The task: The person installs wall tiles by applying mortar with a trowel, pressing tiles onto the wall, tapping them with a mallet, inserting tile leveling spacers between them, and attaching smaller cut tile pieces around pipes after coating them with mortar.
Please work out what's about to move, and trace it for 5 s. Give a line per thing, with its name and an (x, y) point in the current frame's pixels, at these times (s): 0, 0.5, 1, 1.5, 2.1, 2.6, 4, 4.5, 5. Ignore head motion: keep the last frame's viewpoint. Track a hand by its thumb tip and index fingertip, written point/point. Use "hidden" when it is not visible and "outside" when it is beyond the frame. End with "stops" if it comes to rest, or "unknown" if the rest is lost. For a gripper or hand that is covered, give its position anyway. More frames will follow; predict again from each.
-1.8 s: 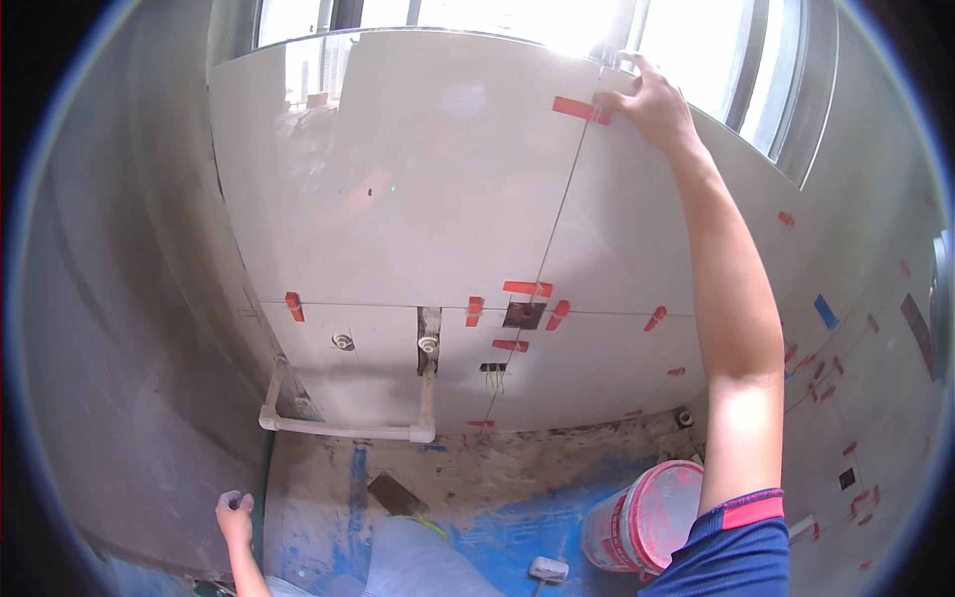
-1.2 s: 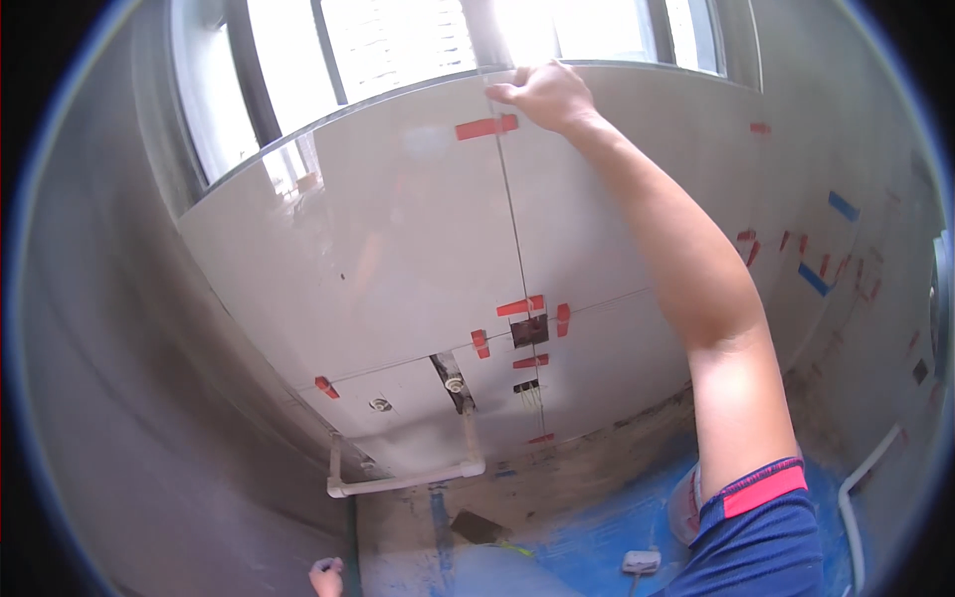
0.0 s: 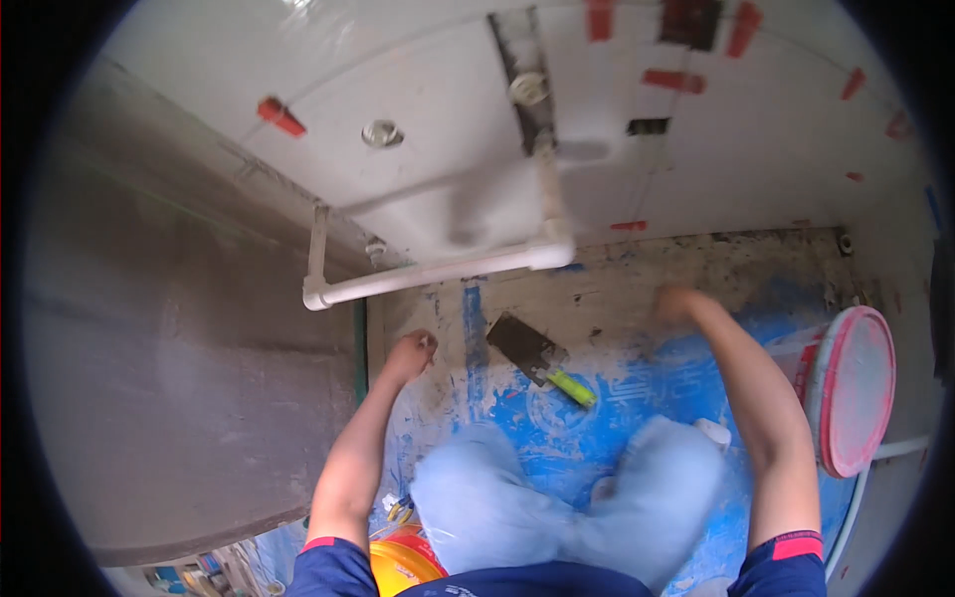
trowel with green handle: (537, 358) (504, 340) (466, 317) (453, 323) (450, 313) (477, 341) (487, 327) stops
white rubber mallet: (713, 433) (713, 433) (713, 433) (713, 433) (713, 433) (713, 433) (851, 230) hidden hidden
left hand: (433, 345)/(433, 351) (443, 274)/(430, 272) (450, 272)/(436, 269) stops
right hand: (653, 323)/(660, 315) (545, 388)/(559, 399) (478, 339)/(480, 350) (456, 332)/(460, 341) (450, 318)/(453, 327) (471, 359)/(473, 368) (849, 319)/(843, 296) unknown

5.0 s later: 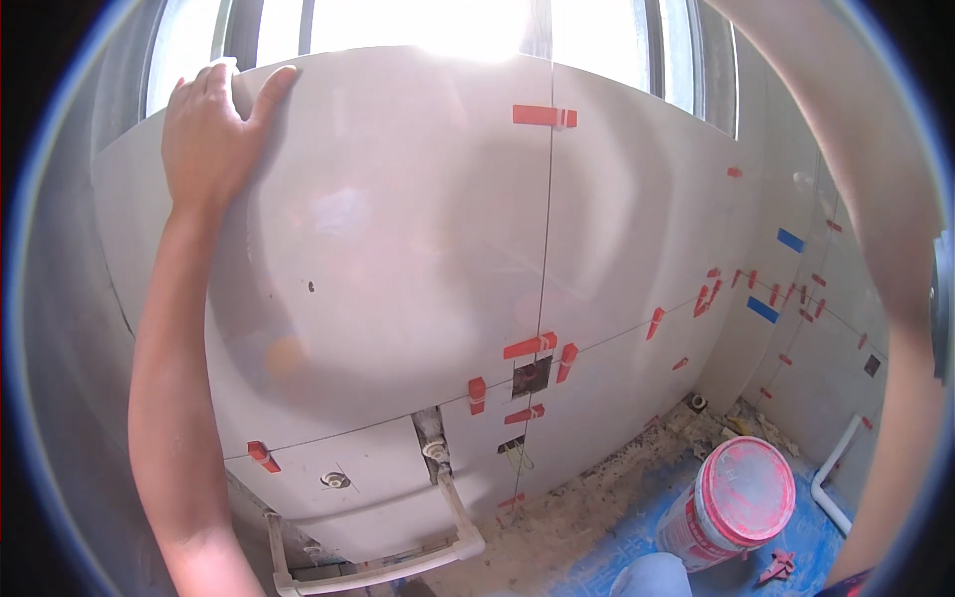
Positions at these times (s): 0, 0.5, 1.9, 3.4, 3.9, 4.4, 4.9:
white rubber mallet: hidden hidden (567, 540) (579, 572) (578, 566) (586, 566) (600, 558)
left hand: (288, 74)/(219, 66) (291, 75)/(220, 65) (535, 103)/(514, 81) (221, 464)/(217, 445) (216, 462)/(215, 444) (385, 463)/(354, 415) (419, 464)/(395, 416)
right hand: outside outside (560, 555)/(542, 565) (589, 544)/(591, 551) (589, 538)/(592, 546) (588, 549)/(588, 562) (604, 545)/(603, 557)

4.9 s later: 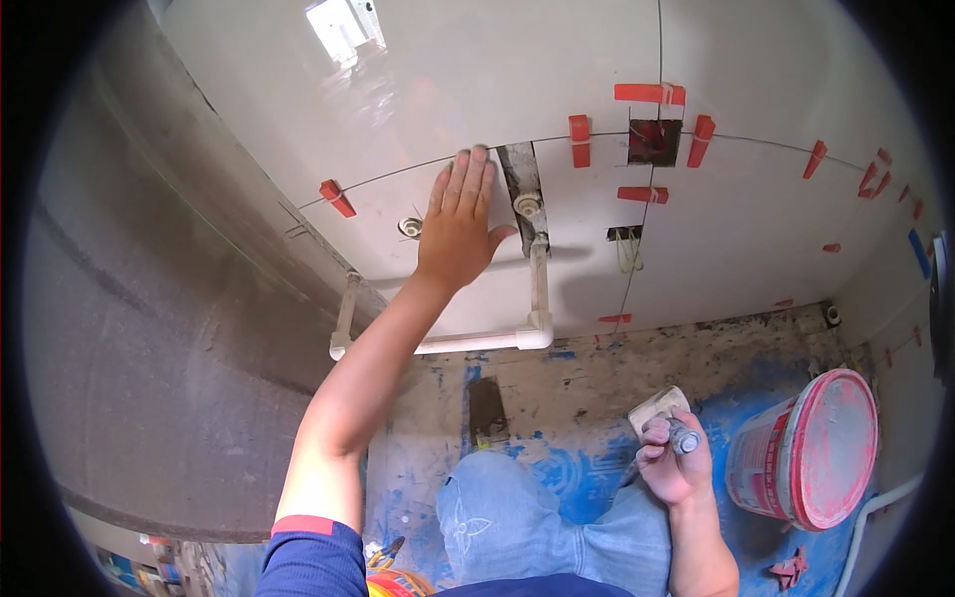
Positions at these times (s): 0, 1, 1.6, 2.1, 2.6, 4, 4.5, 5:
left hand: (510, 226)/(487, 161) (496, 234)/(485, 172) (553, 221)/(524, 148) (660, 205)/(654, 134) (668, 212)/(663, 138) (686, 194)/(679, 132) (687, 187)/(687, 141) (671, 182)/(671, 155)
right hand: (680, 407)/(671, 422) (679, 423)/(669, 440) (665, 405)/(649, 420) (664, 399)/(653, 411) (674, 405)/(657, 413) (680, 405)/(668, 420) (685, 409)/(671, 424) (685, 415)/(675, 432)

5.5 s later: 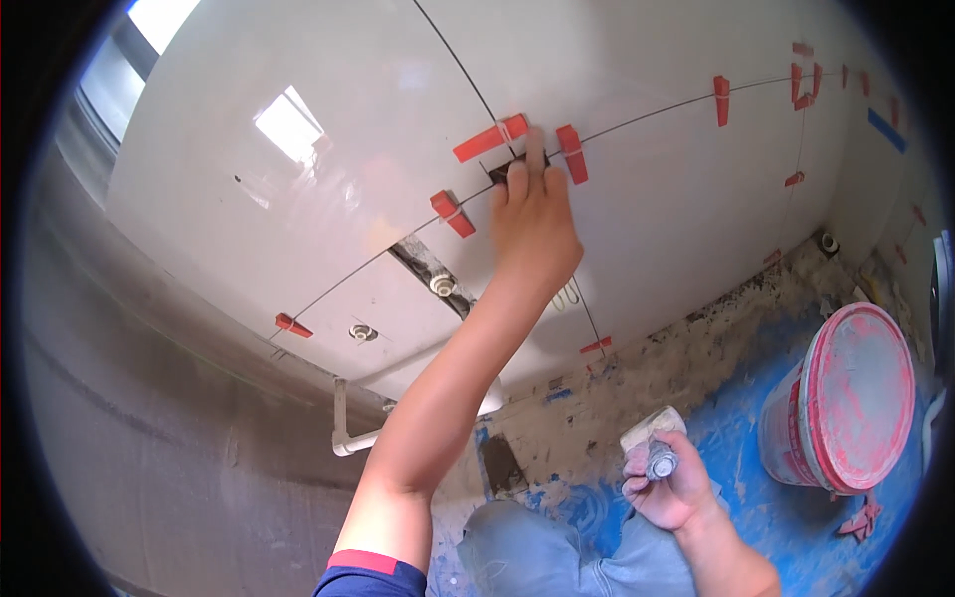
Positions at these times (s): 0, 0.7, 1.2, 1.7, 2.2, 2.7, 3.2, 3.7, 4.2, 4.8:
white rubber mallet: (655, 439) (637, 443) (602, 451) (562, 460) (570, 451) (686, 126) (638, 46) (617, 58) (723, 408) (630, 423)
left hand: (557, 218)/(554, 184) (470, 85)/(385, 22) (521, 278)/(491, 190) (284, 209)/(209, 220) (531, 111)/(473, 30) (465, 96)/(460, 28) (466, 93)/(456, 26) (454, 86)/(454, 25) (386, 413)/(383, 393) (483, 537)/(466, 519)
right hand: (663, 428)/(653, 450) (638, 428)/(651, 443) (593, 440)/(599, 449) (569, 434)/(575, 446) (569, 439)/(565, 452) (674, 240)/(642, 254) (641, 100)/(640, 155) (641, 98)/(651, 159) (715, 416)/(721, 420) (635, 448)/(635, 436)

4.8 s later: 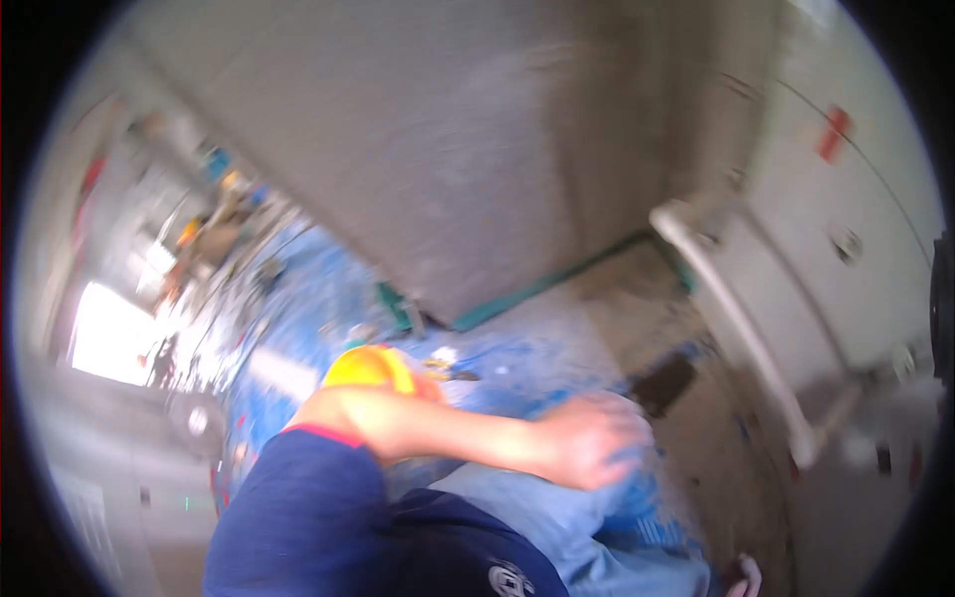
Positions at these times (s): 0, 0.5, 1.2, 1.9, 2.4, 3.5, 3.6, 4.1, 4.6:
white rubber mallet: (748, 572) (712, 586) outside stops
bunch of small tile offcuts: hidden hidden hidden hidden hidden hidden hidden (288, 219) (236, 225)
rectangular white tile piece: hidden hidden hidden hidden hidden hidden hidden (304, 212) (224, 311)
left hand: (623, 467)/(640, 437) (571, 457)/(563, 448) outside (161, 464)/(173, 466) (180, 391)/(187, 407) (282, 217)/(284, 217) (289, 215)/(289, 212) (289, 218)/(289, 221) (242, 223)/(246, 222)
right hand: (720, 576)/(726, 564) (690, 557)/(701, 550) outside (284, 403)/(282, 415) (286, 251)/(290, 256) (304, 197)/(311, 191) (308, 201)/(312, 193) (296, 212)/(306, 205) (219, 305)/(215, 322)

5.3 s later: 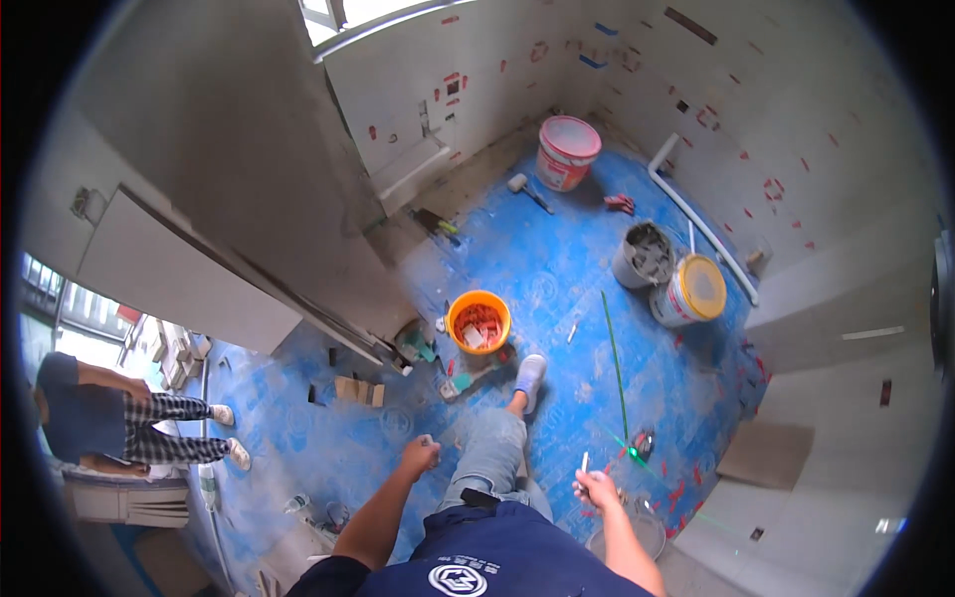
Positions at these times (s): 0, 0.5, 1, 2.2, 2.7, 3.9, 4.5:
trowel with green handle: (437, 225) (437, 225) (437, 225) (437, 225) hidden (438, 218) (576, 168)
bunch of small tile offcuts: (430, 443) (502, 298) (545, 213) (515, 176) (523, 164) (471, 207) (505, 155)
rectangular white tile piece: (585, 464) (671, 373) (628, 236) (568, 144) stops
small white tile fragment: hidden hidden hidden (578, 170) (619, 259) hidden hidden
left hand: (439, 445)/(434, 443) (520, 307)/(508, 305) (543, 208)/(542, 211) (514, 171)/(514, 177) (525, 162)/(519, 162) (476, 207)/(461, 208) (501, 155)/(499, 151)
right hand: (579, 471)/(580, 479) (659, 388)/(663, 387) (626, 247)/(632, 250) (574, 170)/(577, 170) (614, 257)/(621, 265) (445, 224)/(447, 231) (578, 188)/(581, 189)

